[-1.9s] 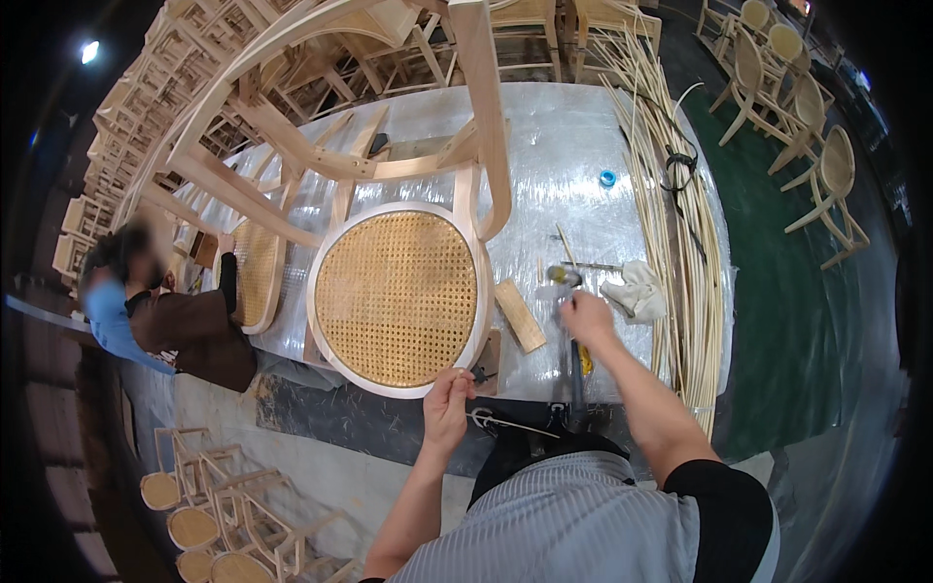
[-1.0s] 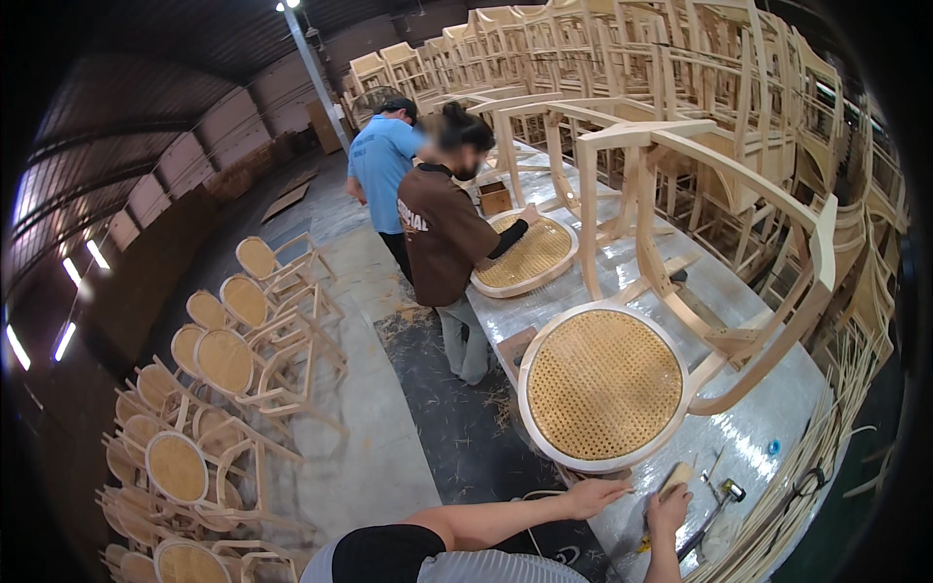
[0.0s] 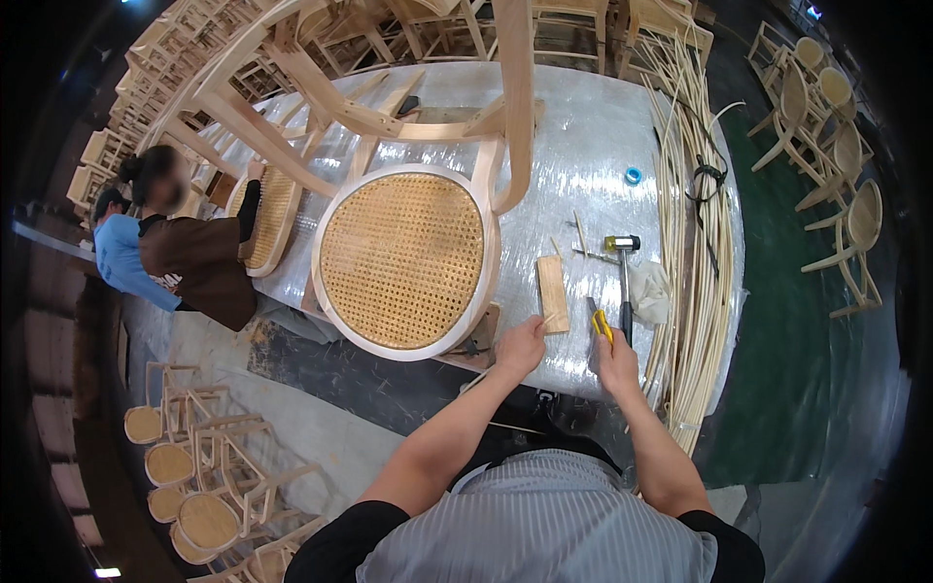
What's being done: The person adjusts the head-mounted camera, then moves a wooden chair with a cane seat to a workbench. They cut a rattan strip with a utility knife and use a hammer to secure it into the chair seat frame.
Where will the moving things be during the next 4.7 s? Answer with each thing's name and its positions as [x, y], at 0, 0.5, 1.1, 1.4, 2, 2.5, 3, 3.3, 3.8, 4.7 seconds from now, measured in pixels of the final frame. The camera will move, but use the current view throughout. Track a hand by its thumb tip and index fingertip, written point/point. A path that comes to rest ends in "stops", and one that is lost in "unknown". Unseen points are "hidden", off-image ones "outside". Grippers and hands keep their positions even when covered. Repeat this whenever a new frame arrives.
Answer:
yellow utility knife: [601, 324] [584, 350] [576, 348] [575, 348] [576, 348] [577, 349] [578, 347] [580, 349] [578, 359] [599, 341]
thin rattan strip: [469, 386] [465, 392] [462, 395] [460, 397] [459, 398] [457, 398] [465, 393] [466, 387] [562, 400] [518, 408]
left hand: [544, 326]/[542, 323] [545, 336]/[543, 335] [547, 335]/[546, 333] [547, 335]/[546, 335] [548, 337]/[547, 335] [547, 337]/[547, 336] [549, 338]/[547, 340] [549, 343]/[546, 344] [530, 363]/[537, 362] [534, 307]/[541, 297]
right hand: [603, 336]/[608, 329] [585, 363]/[589, 350] [579, 361]/[582, 346] [579, 362]/[584, 347] [581, 363]/[586, 347] [581, 363]/[590, 358] [583, 364]/[595, 359] [585, 365]/[595, 360] [579, 373]/[582, 361] [602, 359]/[601, 351]

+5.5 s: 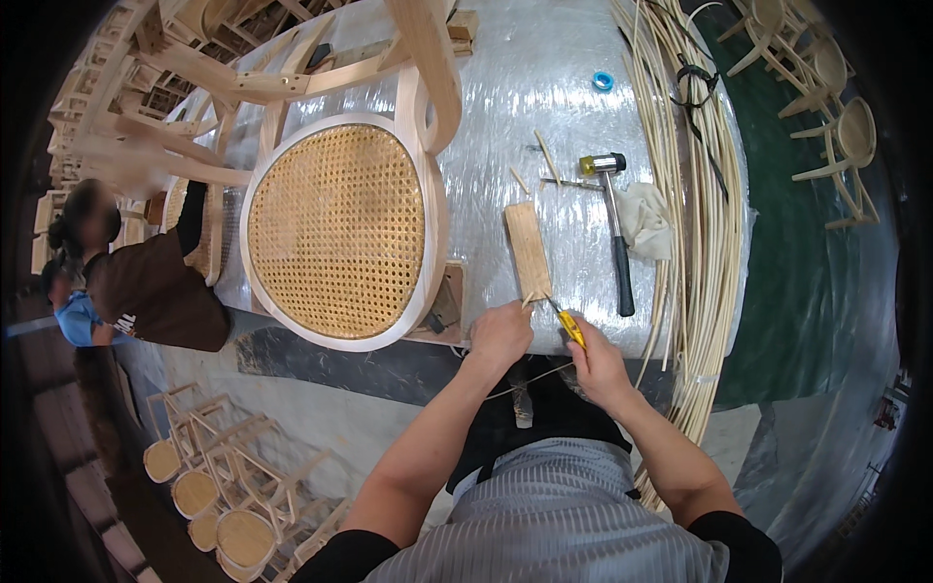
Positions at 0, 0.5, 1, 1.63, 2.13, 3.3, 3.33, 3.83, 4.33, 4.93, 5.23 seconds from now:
thin rattan strip: [503, 392] [510, 386] [523, 377] [549, 363] [467, 387] [467, 393] [467, 392] [475, 397] [476, 398] [534, 361] [531, 361]
left hand: [528, 307]/[518, 317] [528, 308]/[521, 316] [531, 307]/[523, 316] [537, 307]/[531, 315] [534, 310]/[526, 314] [534, 304]/[531, 309] [533, 305]/[531, 309] [539, 311]/[538, 317] stops
right hand: [573, 344]/[576, 317] [568, 341]/[569, 312] [571, 336]/[576, 320] [579, 330]/[591, 322] [582, 327]/[593, 318] [585, 324]/[594, 314] [586, 325]/[596, 315] [587, 329]/[598, 322] [586, 325]/[596, 315] stops

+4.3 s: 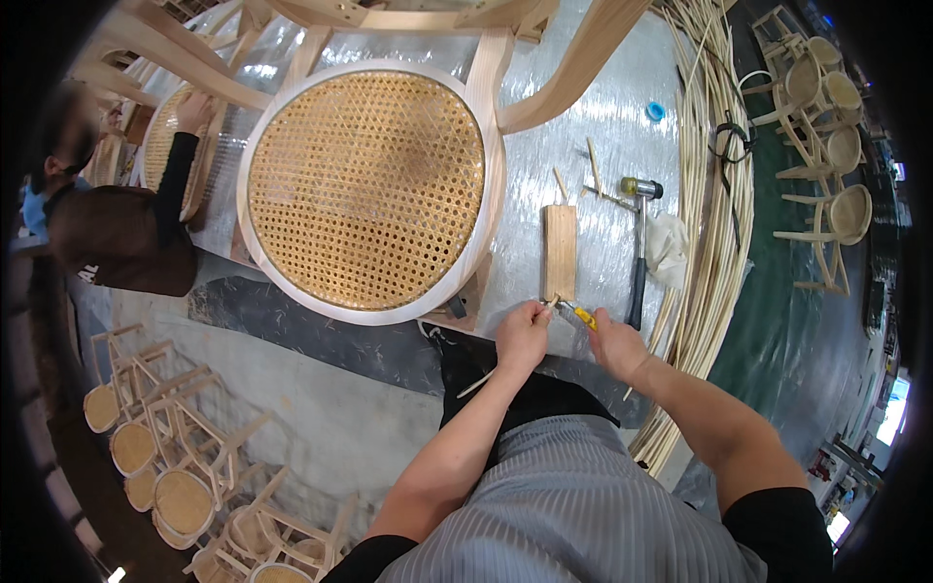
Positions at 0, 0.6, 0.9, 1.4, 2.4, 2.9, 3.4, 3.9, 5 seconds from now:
yellow utility knife: [583, 315] [580, 311] [579, 312] [578, 310] [608, 284] stops
thin rattan strip: [471, 388] [534, 358] [532, 358] [521, 364] [540, 381] [517, 419] [286, 368] [179, 359] [329, 66]
left hand: [548, 309]/[542, 314] [546, 305]/[550, 317] [544, 305]/[548, 317] [542, 305]/[546, 309] [534, 321]/[535, 313] [464, 338]/[480, 318] [156, 318]/[153, 259] [163, 207]/[164, 162] [301, 99]/[320, 73]
right hand: [589, 331]/[599, 323] [591, 331]/[600, 322] [590, 331]/[599, 322] [588, 328]/[596, 318] [599, 308]/[602, 298] [572, 331]/[567, 317] [357, 400]/[364, 389] [361, 288]/[363, 272] [386, 33]/[380, 39]

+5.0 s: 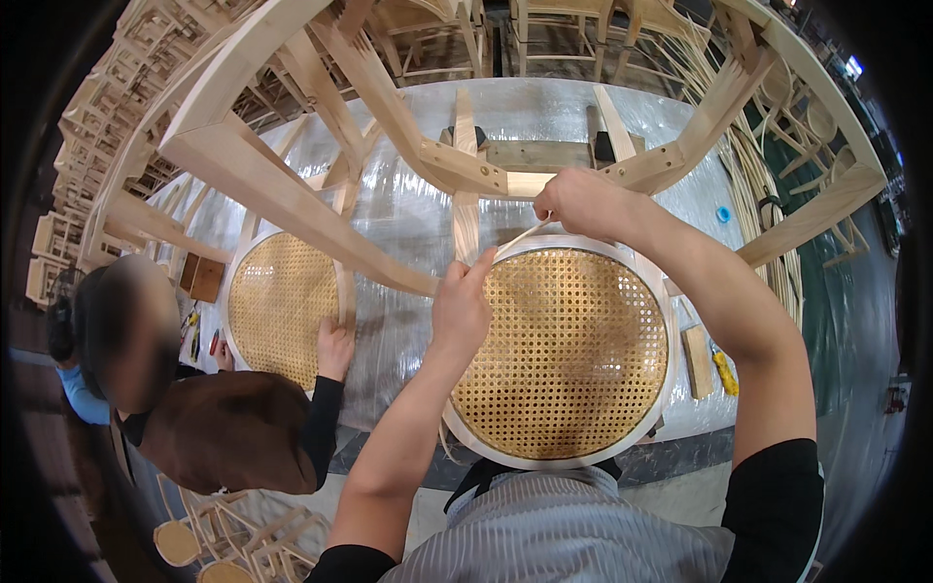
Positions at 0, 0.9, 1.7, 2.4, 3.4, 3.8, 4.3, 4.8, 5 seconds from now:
mallet with black and yellow head: [737, 329] [737, 329] [737, 329] [737, 329] [745, 333] [730, 334] [692, 356] [619, 291] [601, 288]
thin rattan strip: [503, 248] [431, 317] [445, 297] [441, 295] [422, 350] [397, 377] [394, 408] [394, 428] [397, 435]
left hand: [476, 283]/[489, 253] [498, 273]/[527, 249] [495, 278]/[528, 253] [496, 274]/[527, 254] [506, 264]/[531, 255] [498, 263]/[529, 253] [501, 259]/[532, 249] stops
right hand: [561, 215]/[552, 219] [546, 250]/[541, 249] [684, 251]/[678, 240] [755, 329]/[749, 326] [745, 343]/[749, 337] [727, 346]/[721, 354] [689, 379]/[679, 379] [619, 327]/[614, 317] [604, 322]/[601, 310]

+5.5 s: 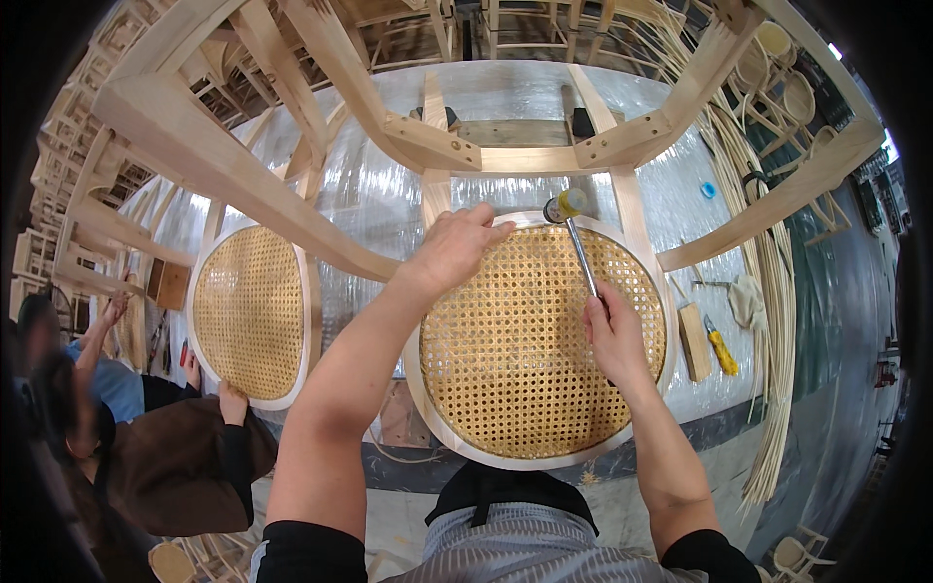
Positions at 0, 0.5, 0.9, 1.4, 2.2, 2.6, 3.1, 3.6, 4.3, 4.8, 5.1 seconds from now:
mallet with black and yellow head: [583, 265] [575, 264] [577, 260] [591, 257] [607, 254] [596, 253] [583, 249] [566, 258] [560, 256] [554, 253] [569, 238]
thin rattan strip: [375, 442] [375, 443] [371, 444] [371, 442] [370, 448] [373, 448] [372, 451] [374, 455] [393, 461] [386, 462] [404, 455]
left hand: [472, 243]/[513, 225] [478, 241]/[514, 222] [478, 242]/[513, 224] [476, 242]/[514, 222] [477, 248]/[512, 221] [476, 249]/[512, 221] [477, 249]/[512, 222] [453, 270]/[480, 231] [458, 265]/[479, 229] [451, 276]/[472, 236] [449, 278]/[464, 238]
right hand: [590, 299]/[587, 285] [579, 297]/[579, 280] [587, 295]/[586, 274] [591, 296]/[594, 269] [598, 302]/[591, 277] [595, 301]/[600, 264] [590, 302]/[596, 258] [584, 306]/[583, 267] [579, 300]/[576, 256] [576, 297]/[569, 258] [574, 295]/[580, 246]

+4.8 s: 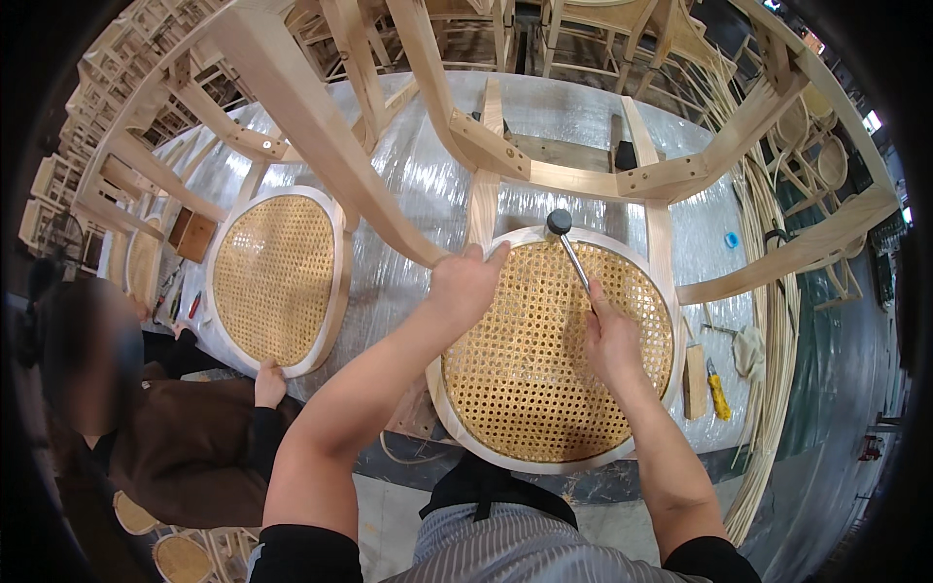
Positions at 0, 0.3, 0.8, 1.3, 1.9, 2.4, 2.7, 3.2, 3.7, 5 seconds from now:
mallet with black and yellow head: [579, 273] [596, 259] [561, 275] [580, 264] [590, 267] [600, 267] [580, 264] [568, 270] [567, 255] hidden
thin rattan strip: [386, 445] [405, 440] [400, 439] [397, 441] [396, 437] [395, 436] [397, 451] [413, 472] [413, 482] [457, 495]
left hand: [480, 277]/[505, 243] [478, 279]/[497, 244] [482, 274]/[500, 245] [480, 273]/[501, 243] [483, 276]/[504, 244] [480, 279]/[503, 242] [479, 278]/[504, 240] [454, 303]/[476, 260] [453, 301]/[477, 260] [444, 290]/[440, 286]
right hand: [592, 316]/[592, 279] [593, 312]/[606, 269] [579, 324]/[582, 281] [582, 315]/[586, 272] [604, 318]/[604, 275] [605, 314]/[605, 274] [594, 317]/[593, 279] [586, 312]/[584, 274] [574, 309]/[572, 268] [495, 293]/[481, 271]

